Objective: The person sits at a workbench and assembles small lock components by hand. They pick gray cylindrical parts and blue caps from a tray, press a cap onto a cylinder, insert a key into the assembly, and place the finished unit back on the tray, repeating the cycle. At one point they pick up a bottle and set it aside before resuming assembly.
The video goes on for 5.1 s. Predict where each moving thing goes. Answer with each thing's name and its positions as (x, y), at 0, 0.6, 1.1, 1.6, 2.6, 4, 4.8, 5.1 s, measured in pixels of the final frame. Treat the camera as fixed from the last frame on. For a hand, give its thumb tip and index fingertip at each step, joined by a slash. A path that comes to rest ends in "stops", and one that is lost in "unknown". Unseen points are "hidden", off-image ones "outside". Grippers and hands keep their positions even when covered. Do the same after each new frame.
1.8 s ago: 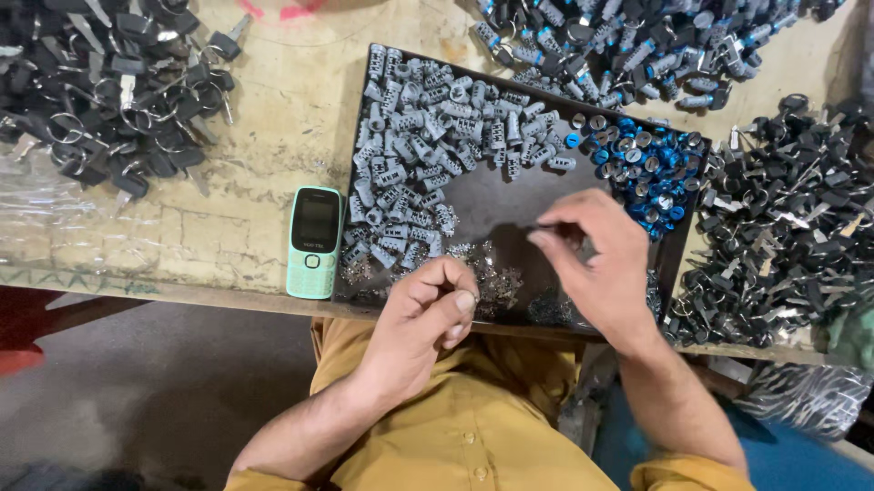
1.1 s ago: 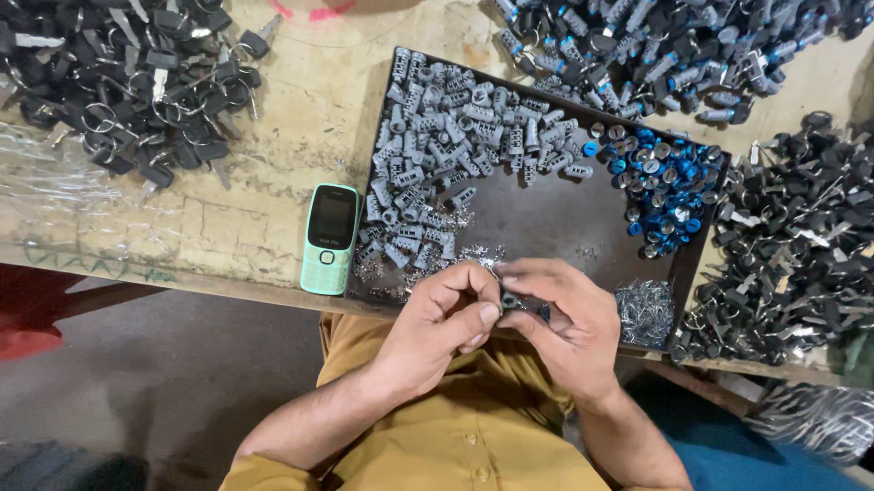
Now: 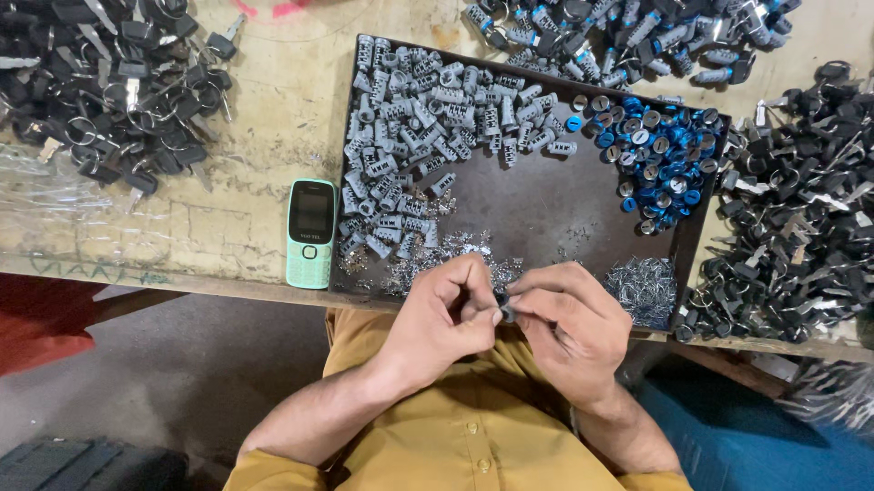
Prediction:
gray lock cylinder: (507, 314) (454, 289) hidden hidden (437, 340) hidden hidden hidden
blue lock cap: hidden hidden hidden (504, 239) (446, 342) (451, 372) outside outside
left hand: (496, 321)/(475, 316) (453, 314)/(450, 293) (402, 266)/(403, 258) (436, 296)/(433, 290) (443, 348)/(433, 341) (453, 382)/(449, 360) outside/(478, 475) outside
right hand: (515, 300)/(518, 298) (464, 288)/(474, 282) (528, 175)/(538, 158) (512, 247)/(517, 240) (453, 347)/(451, 331) (715, 341)/(734, 322) (785, 392)/(807, 395) (816, 362)/(838, 357)

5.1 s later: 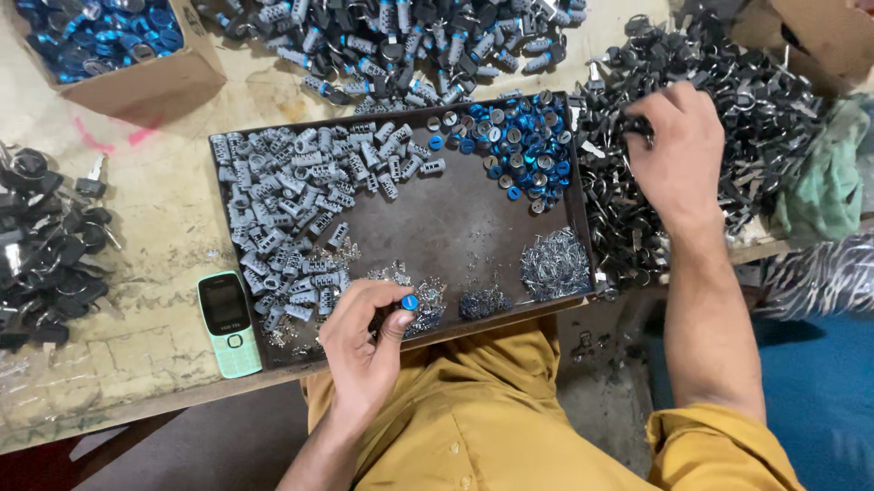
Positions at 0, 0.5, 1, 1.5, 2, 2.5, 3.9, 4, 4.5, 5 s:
gray lock cylinder: hidden hidden (410, 346) hidden hidden hidden (334, 336) (331, 341) (327, 346) (323, 350)
blue lock cap: (410, 303) (425, 319) (424, 344) (394, 330) (367, 317) (361, 318) (346, 334) (342, 340) (348, 347) (338, 347)
black-headed keys on a ring: (636, 125) (722, 175) (480, 327) (431, 327) (409, 306) (411, 305) (394, 315) (394, 319) (384, 325) (332, 338)
left hand: (411, 306)/(403, 292) (426, 321)/(417, 309) (428, 348)/(419, 333) (374, 348)/(373, 321) (366, 325)/(357, 301) (350, 318)/(346, 297) (354, 344)/(345, 322) (353, 348)/(341, 326) (354, 348)/(336, 332) (327, 351)/(310, 337)
right hand: (633, 131)/(635, 114) (737, 191)/(744, 176) (485, 332)/(485, 309) (428, 336)/(430, 319) (411, 312)/(411, 295) (418, 309)/(400, 285) (398, 325)/(389, 304) (394, 328)/(389, 310) (383, 337)/(376, 320) (334, 335)/(325, 295)

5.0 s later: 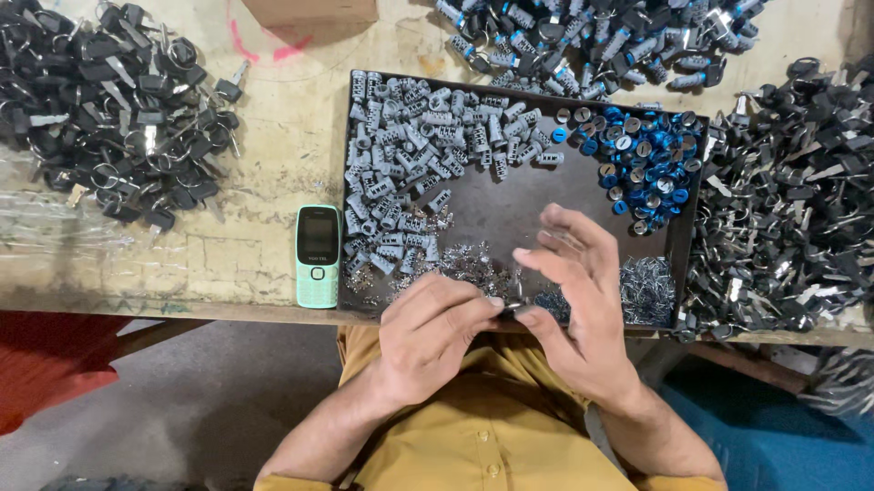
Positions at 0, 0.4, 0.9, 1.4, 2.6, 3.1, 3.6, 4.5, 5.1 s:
gray lock cylinder: (490, 318) (488, 321) (482, 305) (508, 319) hidden hidden hidden hidden hidden
black-headed keys on a ring: (515, 308) (514, 322) (542, 322) (558, 299) hidden hidden hidden hidden hidden
left hand: (491, 320)/(493, 300) (508, 328)/(496, 305) (481, 305)/(498, 298) (507, 322)/(520, 319) (422, 297)/(417, 291) (415, 283)/(412, 278) (403, 291)/(401, 283) (461, 319)/(458, 311) (456, 324)/(448, 320)
right hand: (519, 306)/(528, 260) (527, 306)/(496, 281) (523, 343)/(519, 296) (490, 352)/(531, 307) (527, 267)/(565, 184) (448, 289)/(436, 276) (450, 289)/(447, 275) (474, 315)/(474, 305) (475, 320)/(481, 301)

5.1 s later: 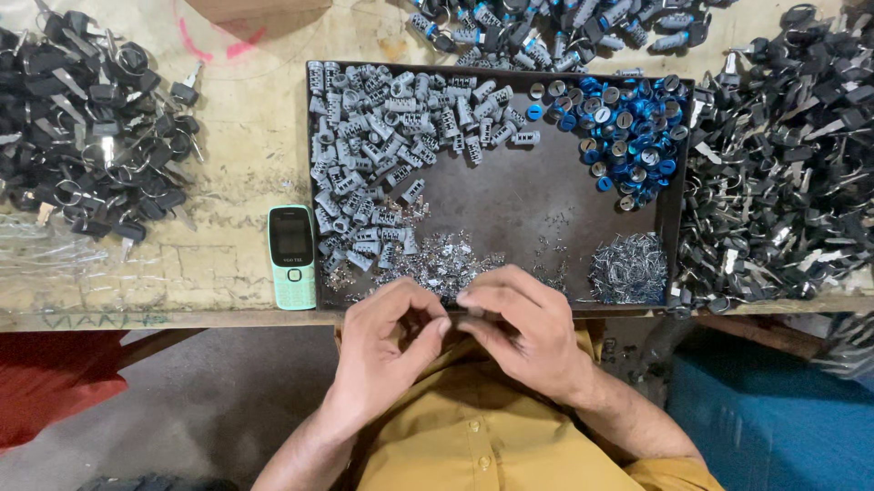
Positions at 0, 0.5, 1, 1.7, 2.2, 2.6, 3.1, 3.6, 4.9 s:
left hand: (444, 325)/(435, 322) (478, 326)/(473, 321) (472, 288)/(465, 288) (502, 296)/(495, 296) (513, 291)/(507, 294) (506, 291)/(499, 293) (497, 286)/(490, 285) (497, 290)/(493, 291) (499, 294)/(497, 296)
right hand: (463, 320)/(466, 302) (489, 321)/(491, 312) (573, 241)/(569, 220) (583, 253)/(588, 247) (525, 294)/(534, 283) (525, 290)/(526, 280) (518, 278)/(519, 258) (645, 265)/(652, 248) (516, 298)/(529, 291)

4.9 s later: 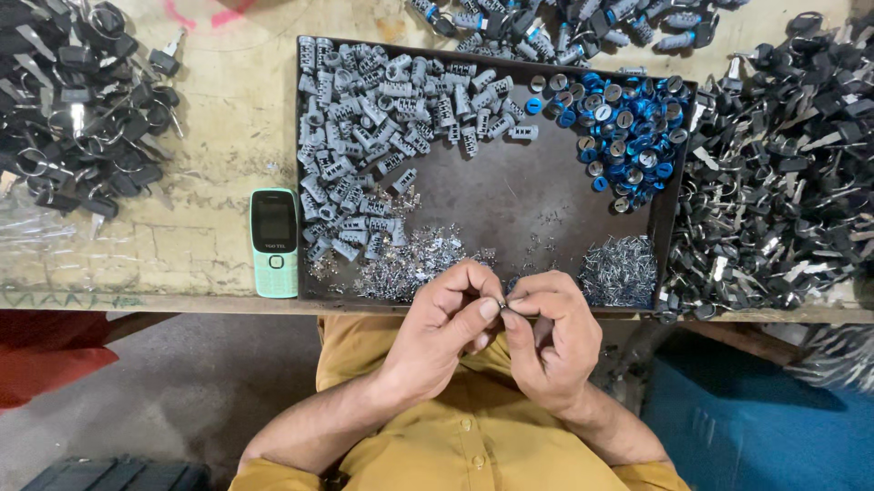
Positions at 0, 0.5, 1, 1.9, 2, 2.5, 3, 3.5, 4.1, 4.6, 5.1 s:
gray lock cylinder: hidden hidden hidden hidden hidden (363, 244) (422, 320) (418, 331) (409, 335) (414, 322) hidden
left hand: (492, 302)/(490, 304) (487, 296)/(483, 299) (479, 310)/(471, 312) (370, 300)/(365, 304) (355, 296)/(350, 300) (356, 291)/(350, 295) (401, 325)/(394, 324) (407, 338)/(393, 332) (405, 341)/(381, 338) (402, 326)/(400, 327) (397, 319)/(390, 313)
right hand: (509, 306)/(522, 301) (495, 302)/(509, 297) (488, 318)/(499, 303) (438, 227)/(443, 210) (415, 203)/(406, 184) (388, 240)/(369, 220) (436, 310)/(410, 297) (436, 321)/(410, 307) (435, 331)/(403, 319) (427, 319)/(412, 303) (430, 315)/(440, 286)

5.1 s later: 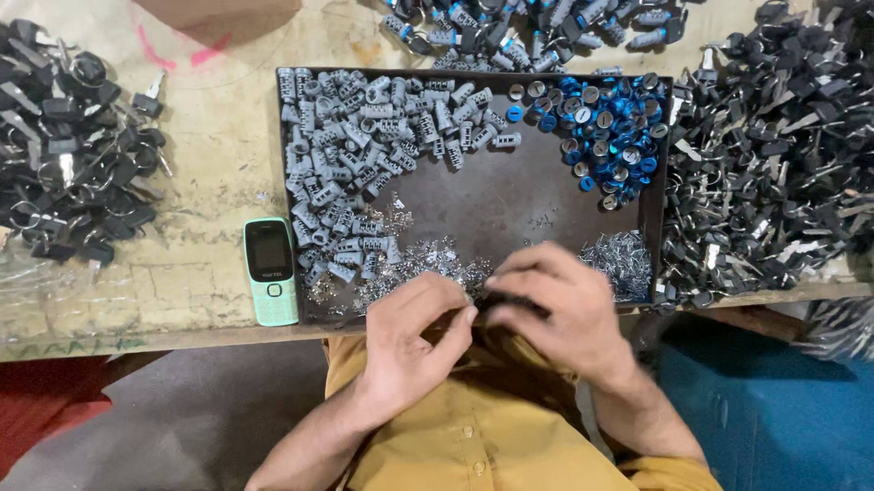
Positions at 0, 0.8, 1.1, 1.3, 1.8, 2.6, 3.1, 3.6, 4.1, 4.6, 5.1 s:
gray lock cylinder: hidden hidden (477, 323) hidden hidden hidden (432, 310) (421, 261) (411, 217) (393, 212) (373, 207)
blue lock cap: hidden (556, 255) (487, 308) (488, 311) (476, 306) (457, 298) (441, 311) (413, 314) (422, 221) (399, 209) (374, 196)
black-headed keys on a ring: hidden hidden hidden hidden hidden (790, 226) (504, 302) (463, 322) (445, 224) (391, 171) (391, 171)
left hand: (467, 313)/(460, 307) (470, 317)/(468, 310) (479, 340)/(472, 328) (468, 339)/(462, 330) (477, 342)/(478, 311) (462, 306)/(458, 288) (442, 318)/(443, 302) (404, 320)/(413, 300) (364, 296)/(347, 269) (287, 273)/(275, 266) (290, 277)/(281, 272)
right hand: (495, 307)/(506, 275) (570, 265)/(575, 251) (492, 325)/(503, 301) (496, 322)/(493, 299) (459, 355)/(476, 320) (788, 233)/(813, 222) (507, 320)/(525, 303) (462, 332)/(471, 318) (430, 235)/(426, 218) (343, 237)/(304, 197) (362, 287)/(351, 276)

